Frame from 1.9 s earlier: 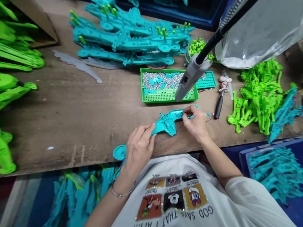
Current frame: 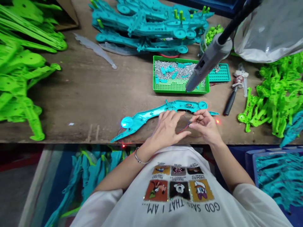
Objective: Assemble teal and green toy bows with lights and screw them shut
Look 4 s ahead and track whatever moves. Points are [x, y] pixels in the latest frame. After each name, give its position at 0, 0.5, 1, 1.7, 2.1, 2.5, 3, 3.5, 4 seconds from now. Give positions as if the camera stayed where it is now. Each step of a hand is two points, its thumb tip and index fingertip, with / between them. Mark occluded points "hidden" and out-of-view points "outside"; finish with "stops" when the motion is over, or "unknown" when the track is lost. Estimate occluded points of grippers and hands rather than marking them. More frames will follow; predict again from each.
thin wire harness with LED lights: [189, 124] [185, 116] [178, 114] [173, 128] [166, 128] [187, 127] [186, 127] [185, 127] [176, 130]
left hand: [191, 133]/[185, 117] [176, 115]/[177, 115] [176, 115]/[178, 113] [147, 122]/[142, 104] [124, 140]/[118, 133] [124, 137]/[121, 133] [130, 137]/[122, 130] [174, 142]/[173, 143] [142, 132]/[142, 130]
right hand: [189, 125]/[195, 115] [194, 119]/[193, 110] [181, 114]/[178, 107] [189, 117]/[184, 110] [172, 139]/[174, 136] [200, 135]/[201, 136] [191, 126]/[190, 126] [194, 124]/[195, 120] [193, 127]/[194, 122]

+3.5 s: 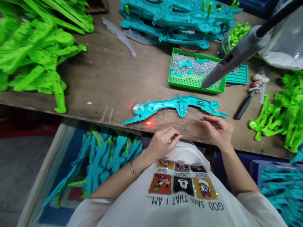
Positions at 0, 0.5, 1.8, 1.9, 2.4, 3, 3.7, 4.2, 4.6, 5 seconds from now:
teal toy bow body half: [182, 105] [182, 105] [182, 105] [182, 105] [182, 105] [185, 112] [186, 112] [186, 112] [189, 109] [187, 113]
thin wire harness with LED lights: [194, 123] [187, 123] [188, 124] [193, 123] [184, 114] [183, 115] [190, 112] [191, 111] [194, 109] [191, 112]
left hand: [181, 136]/[180, 136] [153, 120]/[153, 119] [164, 121]/[161, 120] [172, 113]/[171, 114] [185, 115]/[179, 113] [179, 116]/[181, 118] [180, 121]/[179, 115] [179, 123]/[176, 117] [184, 110]/[182, 113] [185, 117]/[182, 122]
right hand: [203, 122]/[204, 118] [202, 125]/[203, 120] [205, 127]/[200, 123] [213, 130]/[207, 125] [178, 121]/[182, 98] [190, 119]/[184, 115] [203, 109]/[203, 112] [199, 109]/[198, 112] [201, 109]/[198, 112] [196, 113]/[194, 116]

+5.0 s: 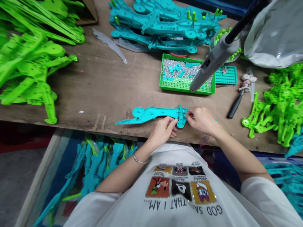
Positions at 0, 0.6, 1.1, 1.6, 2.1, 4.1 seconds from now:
thin wire harness with LED lights: [185, 115] [181, 117] [178, 117] [178, 115] [176, 113] hidden
left hand: [179, 119]/[176, 125] [177, 117]/[175, 119] [172, 115]/[173, 118] [171, 119]/[172, 119] [163, 115]/[165, 116] unknown
right hand: [189, 115]/[188, 118] [187, 118]/[184, 120] [185, 117]/[181, 116] [186, 119]/[181, 114] [187, 116]/[185, 110] [177, 136]/[184, 132]

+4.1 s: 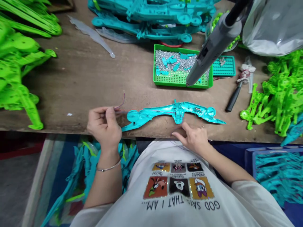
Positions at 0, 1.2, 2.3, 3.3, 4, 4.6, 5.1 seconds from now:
teal toy bow body half: [178, 112] [178, 110] [161, 116] [161, 116] [170, 113] [174, 112] [180, 111]
thin wire harness with LED lights: hidden [153, 110] [146, 111] [181, 101] [184, 103] [183, 102] [155, 107]
green toy bow limb: [27, 102] [27, 102] [27, 102] [128, 117] [135, 110] [134, 107] [132, 112]
right hand: [175, 133]/[183, 128] [195, 123]/[192, 124] [146, 125]/[138, 116] [177, 99]/[176, 97] [179, 101]/[177, 99] [179, 101]/[177, 100] [147, 109]/[144, 110]

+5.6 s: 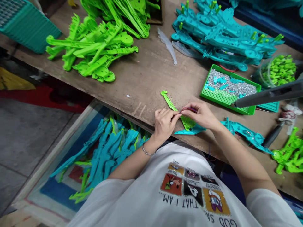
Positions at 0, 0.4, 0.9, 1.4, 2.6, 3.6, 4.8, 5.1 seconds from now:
thin wire harness with LED lights: [187, 110] [185, 110] [184, 111] [185, 113] [182, 116] [172, 106] [169, 101] [169, 101]
green toy bow limb: [175, 110] [174, 111] [174, 112] [176, 112] [176, 113] [172, 114] [168, 112] [168, 111]
left hand: [181, 115]/[179, 116] [173, 115]/[169, 108] [178, 115]/[172, 107] [183, 117]/[177, 111] [183, 118]/[178, 115] [178, 111]/[173, 102] stops
right hand: [182, 113]/[182, 112] [181, 113]/[184, 115] [180, 113]/[182, 114] [183, 115]/[183, 115] [185, 118]/[179, 111] [173, 108]/[170, 107] [172, 102]/[167, 101] [172, 103]/[166, 101]

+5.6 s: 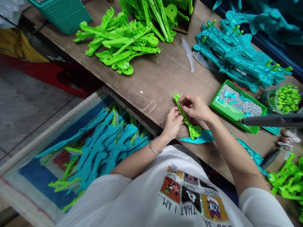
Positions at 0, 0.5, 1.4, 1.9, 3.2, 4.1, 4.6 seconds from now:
thin wire harness with LED lights: [181, 105] [182, 105] [180, 104] [182, 108] [188, 120] [189, 122] [187, 123]
left hand: [186, 116]/[182, 109] [186, 113]/[182, 108] [186, 112]/[182, 109] [186, 113]/[182, 109] [192, 121]/[182, 110] stops
right hand: [184, 108]/[179, 105] [185, 108]/[180, 104] [185, 107]/[178, 100] [185, 109]/[180, 103] [193, 127]/[191, 121] [193, 123]/[190, 124] [190, 128]/[188, 126]

